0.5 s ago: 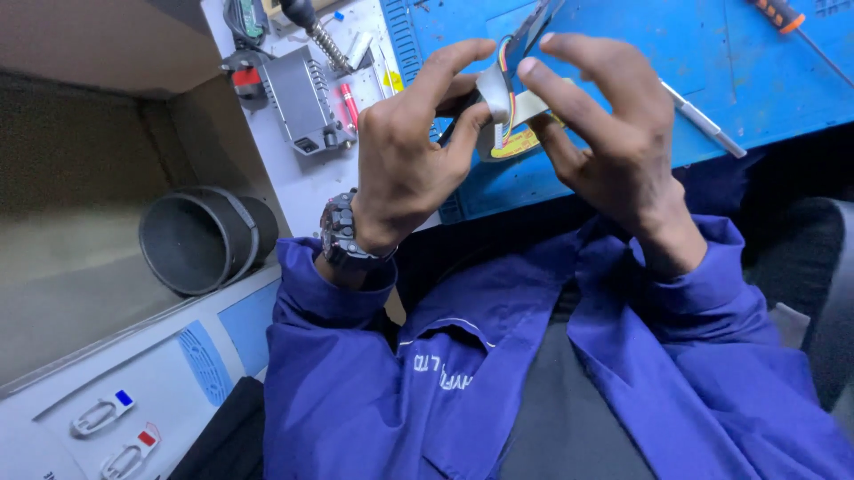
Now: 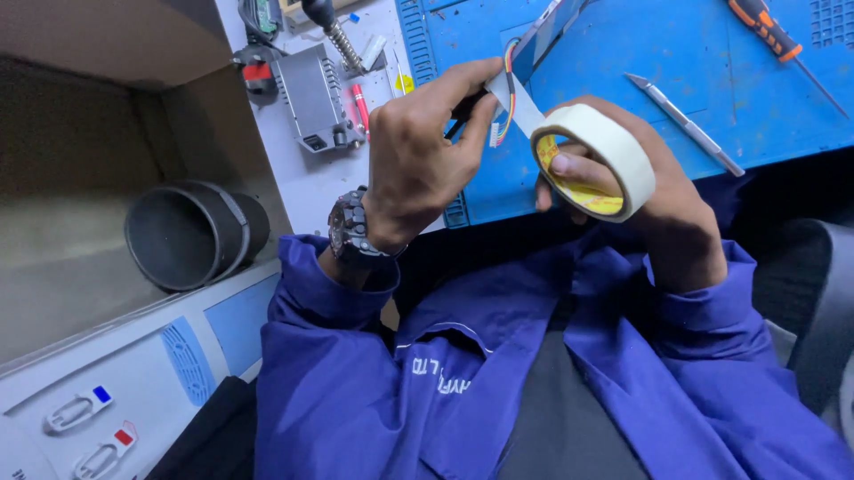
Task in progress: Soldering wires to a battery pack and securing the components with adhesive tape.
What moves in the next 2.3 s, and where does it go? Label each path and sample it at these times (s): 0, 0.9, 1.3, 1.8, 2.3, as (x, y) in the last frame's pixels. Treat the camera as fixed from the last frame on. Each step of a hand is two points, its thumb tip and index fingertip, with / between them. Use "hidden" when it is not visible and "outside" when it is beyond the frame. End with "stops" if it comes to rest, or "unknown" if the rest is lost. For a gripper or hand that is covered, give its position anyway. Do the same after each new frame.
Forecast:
roll of white masking tape: (592, 163) (583, 167) (508, 159) (484, 157) (556, 144)
flat battery pack with colored wires: (510, 72) (510, 77) (502, 80) (501, 84) (497, 100)
left hand: (488, 93)/(501, 63) (483, 92)/(507, 77) (481, 72)/(486, 76) (477, 64)/(457, 43) (487, 79)/(442, 36)
right hand: (545, 157)/(542, 138) (628, 146)/(571, 111) (576, 151)/(544, 133) (475, 207)/(497, 144) (566, 182)/(577, 121)

